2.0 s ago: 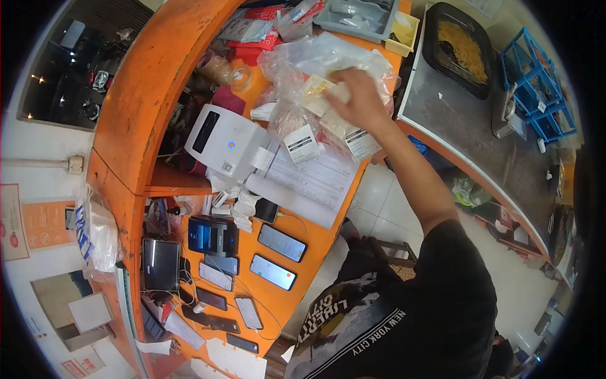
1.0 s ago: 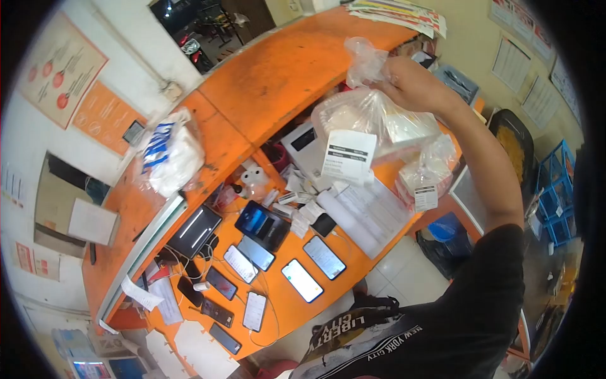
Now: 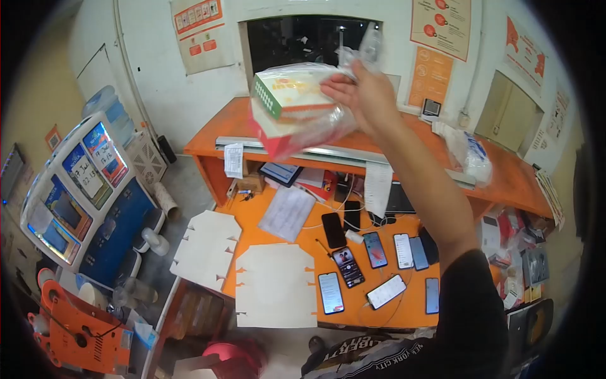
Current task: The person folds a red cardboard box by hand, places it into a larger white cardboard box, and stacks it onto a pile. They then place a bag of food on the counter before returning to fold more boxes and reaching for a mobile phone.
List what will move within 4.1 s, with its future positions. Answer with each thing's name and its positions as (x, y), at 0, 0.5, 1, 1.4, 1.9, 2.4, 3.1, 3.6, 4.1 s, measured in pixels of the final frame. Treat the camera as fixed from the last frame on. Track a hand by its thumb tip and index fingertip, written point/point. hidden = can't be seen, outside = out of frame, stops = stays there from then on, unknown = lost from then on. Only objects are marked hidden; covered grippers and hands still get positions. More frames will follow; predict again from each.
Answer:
clear plastic bag of boxed food: (303, 109) (292, 115) (298, 115) (298, 115) (298, 115) (298, 115) (298, 115) hidden hidden
red and white cardboard food box: hidden hidden (281, 371) (339, 336) (384, 340) (386, 352) outside (337, 372) (334, 368)
left hand: (295, 360)/(296, 368) (283, 363)/(286, 371) (281, 359)/(283, 360) (317, 323)/(330, 317) (406, 359)/(400, 358) (360, 366)/(360, 362) outside outside outside
right hand: (356, 59)/(342, 69) (293, 88)/(300, 89) (331, 337)/(323, 325) (347, 355)/(342, 306) (384, 319)/(370, 328) (408, 343)/(404, 323) (331, 374)/(330, 369) (353, 367)/(356, 363) (342, 361)/(342, 357)

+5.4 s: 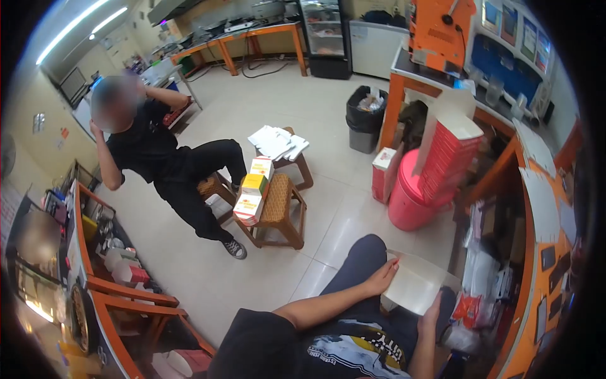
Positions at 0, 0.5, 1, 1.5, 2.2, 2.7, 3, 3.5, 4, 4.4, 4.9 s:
red and white cardboard food box: (415, 284) (412, 266) (409, 264) (404, 265) (395, 272) (396, 262) (404, 247) (420, 256) (419, 268) (419, 258) (410, 236)
left hand: (397, 266)/(398, 259) (388, 256)/(396, 257) (385, 252)/(396, 253) (380, 254)/(392, 255) (374, 253)/(390, 254) (369, 255)/(390, 260) (372, 242)/(394, 246) (405, 276)/(395, 234) (400, 252)/(398, 239) (396, 245)/(396, 232) (387, 226)/(383, 216)
right hand: (439, 291)/(430, 285) (447, 304)/(456, 304) (449, 297)/(450, 299) (439, 327)/(439, 331) (418, 306)/(428, 261) (400, 283)/(415, 252) (430, 268)/(441, 237) (449, 253)/(443, 254) (444, 270)/(446, 256) (451, 245)/(439, 242) (440, 223)/(429, 221)

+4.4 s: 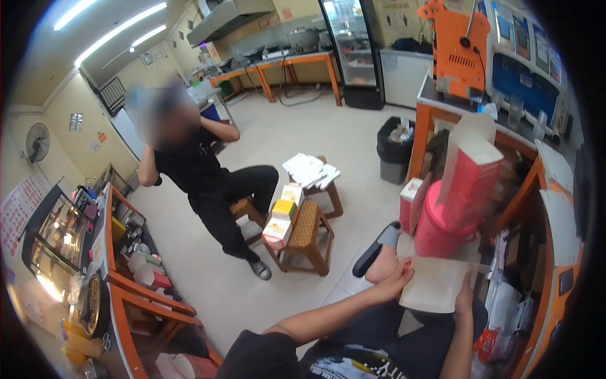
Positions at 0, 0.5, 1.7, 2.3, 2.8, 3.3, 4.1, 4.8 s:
red and white cardboard food box: (435, 285) (427, 264) (449, 252) (460, 253) (462, 277) (474, 269) (535, 199) (394, 157)
stack of nested red cardboard boxes: (472, 183) (472, 183) (472, 183) (472, 183) (472, 185) (466, 187) (410, 221) (397, 223)
left hand: (411, 271)/(413, 259) (404, 252)/(402, 243) (431, 252)/(425, 240) (432, 237)/(427, 226) (456, 166)/(445, 158) (454, 149)/(456, 149) (363, 189)/(366, 186) (348, 197)/(339, 187)
right hand: (467, 273)/(457, 271) (458, 251)/(448, 249) (471, 258)/(462, 256) (467, 257)/(465, 253) (464, 261)/(459, 255) (475, 259)/(463, 254) (536, 182)/(527, 160) (425, 154)/(422, 148)

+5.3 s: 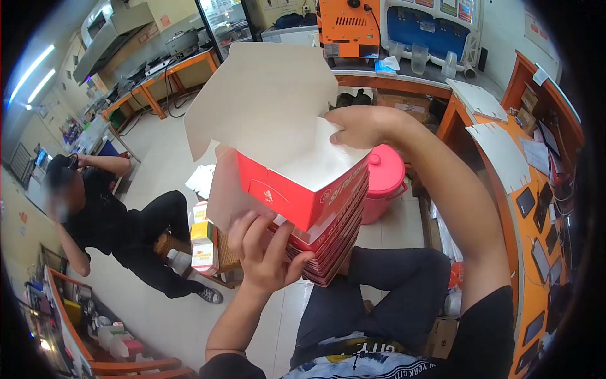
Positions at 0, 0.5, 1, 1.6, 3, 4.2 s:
red and white cardboard food box: (298, 171) (305, 186) (266, 199) (261, 201) (307, 193) (352, 154)
stack of nested red cardboard boxes: (322, 239) (322, 240) (309, 252) (289, 253) (330, 231) (347, 195)
left hand: (317, 255)/(288, 224) (316, 246)/(290, 223) (311, 247)/(292, 228) (236, 205)/(218, 195) (248, 203)/(234, 192) (297, 196)/(296, 187)
right hand: (334, 140)/(329, 130) (337, 132)/(339, 112) (321, 219)/(310, 221) (294, 221)/(283, 195) (331, 146)/(341, 158) (352, 237)/(376, 199)

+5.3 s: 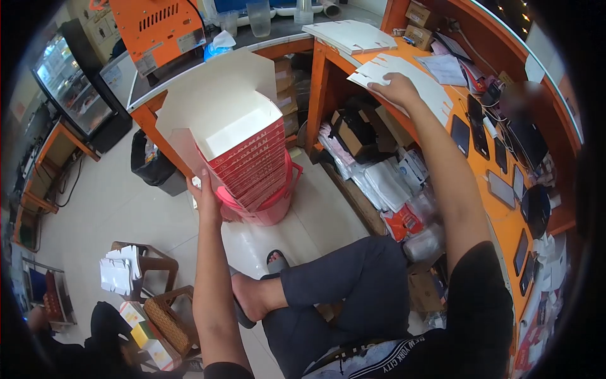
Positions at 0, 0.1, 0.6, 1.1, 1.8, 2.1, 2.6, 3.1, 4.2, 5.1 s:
stack of nested red cardboard boxes: (248, 163) (315, 358) stops
red and white cardboard food box: (407, 87) (409, 85) (401, 71) (477, 54) (325, 316) (259, 326) (255, 303) (257, 304) (295, 305) (332, 321)
left hand: (204, 169)/(192, 176) (201, 173)/(189, 181) (245, 219)/(232, 211) (356, 208)/(344, 193) (280, 303)/(294, 266) (270, 320)/(265, 296) (240, 321)/(206, 315) (214, 313)/(198, 301) (262, 328)/(217, 328) (326, 338)/(318, 320)
right hand: (372, 87)/(384, 80) (372, 94)/(385, 88) (407, 56)/(409, 61) (502, 62)/(498, 64) (405, 311)/(428, 290) (363, 293)/(384, 261) (309, 310)/(299, 297) (313, 308)/(301, 298) (323, 282)/(304, 277) (341, 317)/(348, 281)

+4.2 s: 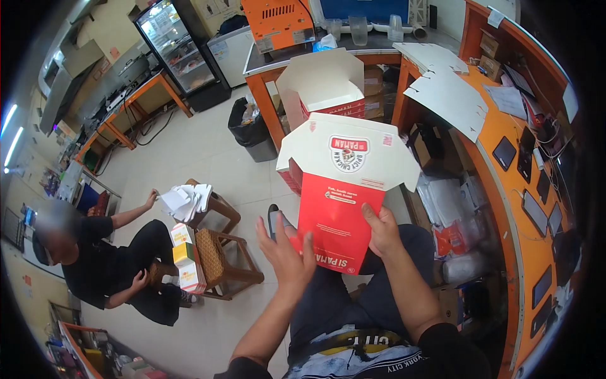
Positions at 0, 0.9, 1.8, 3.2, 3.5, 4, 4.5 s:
red and white cardboard food box: (341, 201) (359, 227) (333, 289) (311, 268) (317, 257) (321, 264) (325, 262)
left hand: (307, 231)/(275, 214) (351, 266)/(351, 239) (350, 312)/(353, 314) (290, 249)/(301, 241) (302, 255)/(313, 247) (316, 264)/(328, 259) (317, 267)/(328, 259)
right hand: (365, 207)/(352, 202) (369, 239)/(383, 209) (359, 309)/(342, 307) (336, 304)/(332, 285) (333, 286)/(337, 271) (336, 294)/(339, 291) (345, 292)/(345, 290)

